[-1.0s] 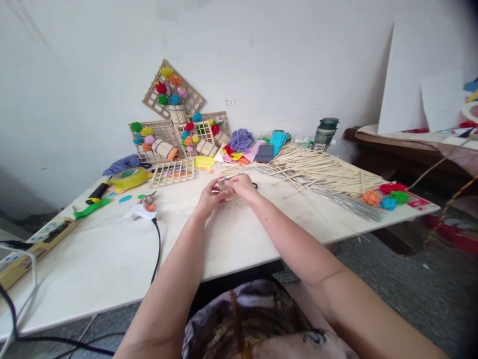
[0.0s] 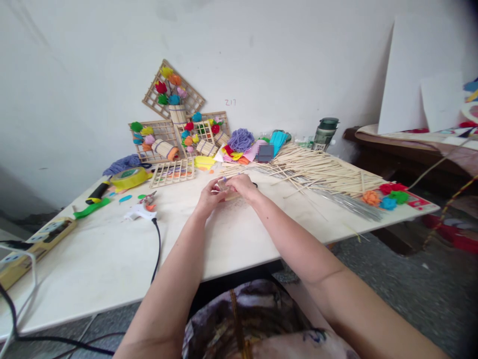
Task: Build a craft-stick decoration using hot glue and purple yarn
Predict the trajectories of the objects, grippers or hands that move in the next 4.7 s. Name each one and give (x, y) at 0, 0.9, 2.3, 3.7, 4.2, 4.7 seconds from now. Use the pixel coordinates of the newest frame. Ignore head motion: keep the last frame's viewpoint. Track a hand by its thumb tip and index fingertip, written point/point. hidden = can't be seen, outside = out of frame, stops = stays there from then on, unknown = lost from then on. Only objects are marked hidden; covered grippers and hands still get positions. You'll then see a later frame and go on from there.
left hand: (230, 192)/(224, 178) (227, 193)/(223, 178) (222, 194)/(223, 178) (218, 192)/(221, 176) (223, 190)/(218, 174) (224, 194)/(222, 184)

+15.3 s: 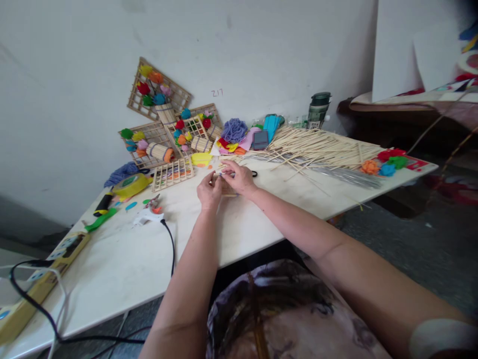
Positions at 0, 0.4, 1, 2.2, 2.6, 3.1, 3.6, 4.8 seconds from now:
right hand: (224, 175)/(220, 163) (224, 175)/(221, 161) (235, 163)/(238, 146) (224, 176)/(222, 173) (224, 176)/(222, 171) (225, 175)/(222, 166) stops

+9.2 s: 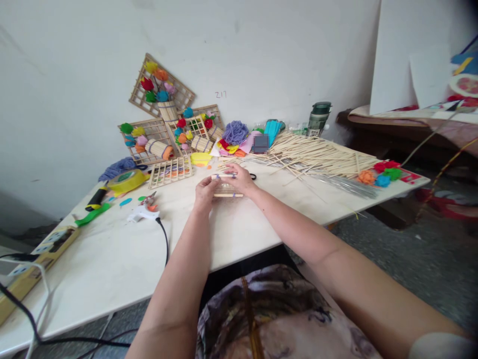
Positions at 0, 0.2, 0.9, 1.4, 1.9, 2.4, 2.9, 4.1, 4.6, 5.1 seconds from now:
left hand: (221, 180)/(220, 178) (222, 181)/(221, 179) (219, 180)/(221, 176) (220, 180)/(220, 178) (216, 179)/(215, 178) (215, 177)/(215, 177) (215, 177)/(214, 178) (212, 177)/(213, 181) stops
right hand: (222, 179)/(224, 166) (223, 180)/(223, 166) (223, 178)/(222, 166) (223, 177)/(222, 167) (224, 171)/(225, 167) (224, 169)/(223, 177) stops

